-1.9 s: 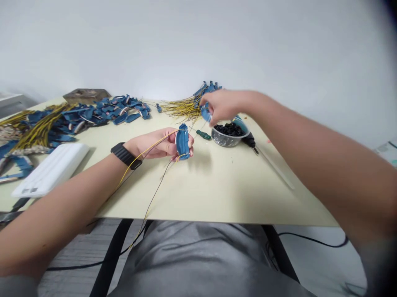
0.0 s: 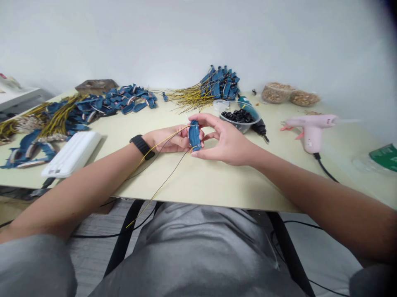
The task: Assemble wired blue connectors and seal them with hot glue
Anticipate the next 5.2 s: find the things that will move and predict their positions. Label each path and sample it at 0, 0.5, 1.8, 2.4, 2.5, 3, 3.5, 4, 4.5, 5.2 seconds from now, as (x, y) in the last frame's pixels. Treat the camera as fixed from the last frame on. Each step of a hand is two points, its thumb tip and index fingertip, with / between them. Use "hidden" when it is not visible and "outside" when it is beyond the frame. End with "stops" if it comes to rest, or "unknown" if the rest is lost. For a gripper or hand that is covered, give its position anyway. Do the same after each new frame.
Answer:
blue connector with two long wires: (195, 136) (196, 137) (258, 151) stops
left hand: (197, 146)/(199, 140) (196, 149)/(196, 145) (241, 170)/(236, 156) (260, 164)/(256, 143) (262, 165)/(258, 141) (261, 168)/(259, 140) (261, 167)/(259, 139) (260, 168)/(259, 139) (260, 169)/(260, 141) (260, 168)/(259, 143)
right hand: (192, 156)/(186, 122) (194, 157)/(187, 124) (250, 164)/(249, 141) (252, 165)/(252, 136) (260, 163)/(259, 134) (265, 159)/(264, 161) (261, 161)/(261, 162) (261, 164)/(261, 164) (260, 164)/(263, 163) (257, 163)/(263, 163)

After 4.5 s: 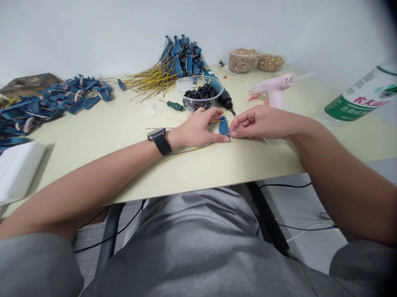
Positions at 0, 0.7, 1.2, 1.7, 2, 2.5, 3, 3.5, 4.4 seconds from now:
blue connector with two long wires: (224, 126) (224, 127) (223, 127) (224, 127) (231, 128) (246, 133) (256, 132) (259, 130) (238, 126)
left hand: (229, 145)/(227, 116) (229, 144)/(227, 118) (228, 144)/(227, 119) (231, 144)/(228, 118) (238, 145)/(230, 119) (252, 149)/(239, 123) (262, 145)/(248, 123) (265, 143)/(250, 123) (210, 98)/(204, 87)
right hand: (228, 140)/(233, 139) (225, 140)/(233, 139) (225, 141)/(233, 138) (224, 132)/(234, 130) (232, 111)/(242, 111) (238, 105)/(246, 105) (236, 103)/(248, 105) (239, 100)/(251, 100) unknown

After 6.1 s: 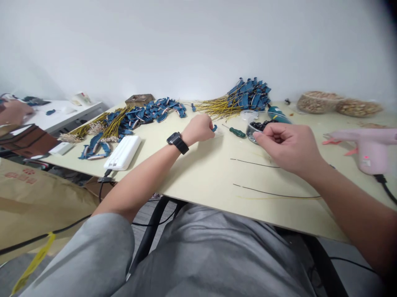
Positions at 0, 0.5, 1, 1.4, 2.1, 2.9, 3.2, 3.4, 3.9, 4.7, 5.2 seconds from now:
pink hot glue gun: (370, 144) (370, 144) (370, 144) (370, 144) (370, 144) (370, 144) (370, 144) (370, 144) (370, 144) outside (262, 101)
small blue piece without wires: (215, 129) (208, 141) stops
thin yellow strand: hidden hidden hidden hidden (177, 100) (228, 154) (226, 143) (216, 135) hidden hidden (193, 138)
left hand: (210, 136)/(212, 134) (214, 140)/(213, 134) (168, 113)/(168, 107) (175, 111)/(168, 112) (203, 58)/(188, 70) (222, 153)/(226, 148) (213, 140)/(213, 142) (206, 131)/(205, 134) (195, 135)/(193, 134) (208, 127)/(207, 129) (274, 62)/(277, 57)
right hand: (254, 137)/(273, 147) (255, 137)/(273, 146) (252, 138)/(273, 149) (253, 140)/(271, 150) (248, 141)/(266, 150) (231, 153)/(231, 156) (235, 147)/(237, 153) (235, 146)/(237, 152) (383, 159)/outside (387, 143)/(395, 149) (256, 122)/(264, 128)

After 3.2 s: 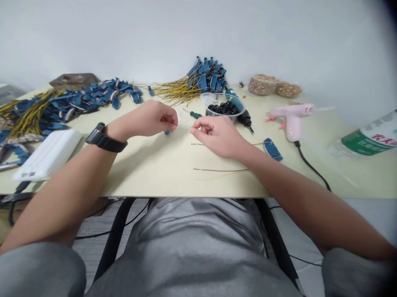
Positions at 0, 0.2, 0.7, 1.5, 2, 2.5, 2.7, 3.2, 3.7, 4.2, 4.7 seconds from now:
pink hot glue gun: (293, 117) (293, 117) (293, 117) (309, 103) (209, 79) (199, 99) (201, 101) (201, 103) (200, 103) (200, 103) (200, 98)
thin yellow strand: (180, 129) (173, 121) hidden hidden (147, 127) stops
left hand: (171, 127)/(173, 130) (163, 117)/(164, 121) (154, 123)/(153, 123) (166, 113)/(167, 115) (206, 25)/(214, 23) (207, 75)/(220, 87) (203, 79)/(215, 92) (203, 84)/(213, 96) stops
right hand: (192, 132)/(195, 137) (192, 130)/(195, 137) (298, 129)/(316, 146) (302, 117)/(306, 121) (207, 103)/(213, 109) (199, 114)/(203, 115) (200, 116)/(206, 116) (199, 116)/(205, 118) (199, 116)/(204, 117) stops

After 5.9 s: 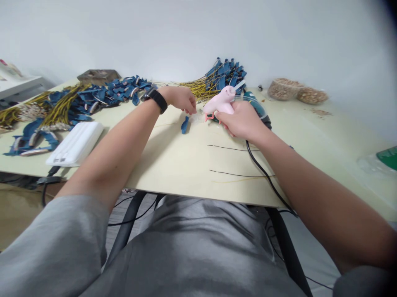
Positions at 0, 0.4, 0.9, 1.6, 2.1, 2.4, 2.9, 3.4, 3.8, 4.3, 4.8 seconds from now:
pink hot glue gun: (222, 101) (223, 101) (223, 103) (221, 104) (239, 85) stops
left hand: (195, 114)/(194, 115) (195, 113)/(194, 114) (194, 113)/(194, 114) (193, 113)/(193, 115) (193, 103)/(190, 103) (190, 113)/(198, 115) (189, 121)/(196, 118) stops
right hand: (217, 118)/(224, 122) (219, 119)/(225, 122) (219, 120)/(224, 123) (218, 121)/(224, 123) (229, 105)/(236, 110) stops

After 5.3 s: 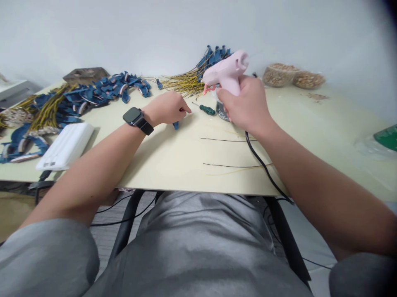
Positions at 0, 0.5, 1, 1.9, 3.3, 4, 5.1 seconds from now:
left hand: (181, 114)/(189, 112) (181, 110)/(190, 109) (186, 112)/(190, 108) (187, 116)/(194, 112) (191, 117)/(196, 112) (192, 116)/(198, 103) (198, 117)/(202, 89)

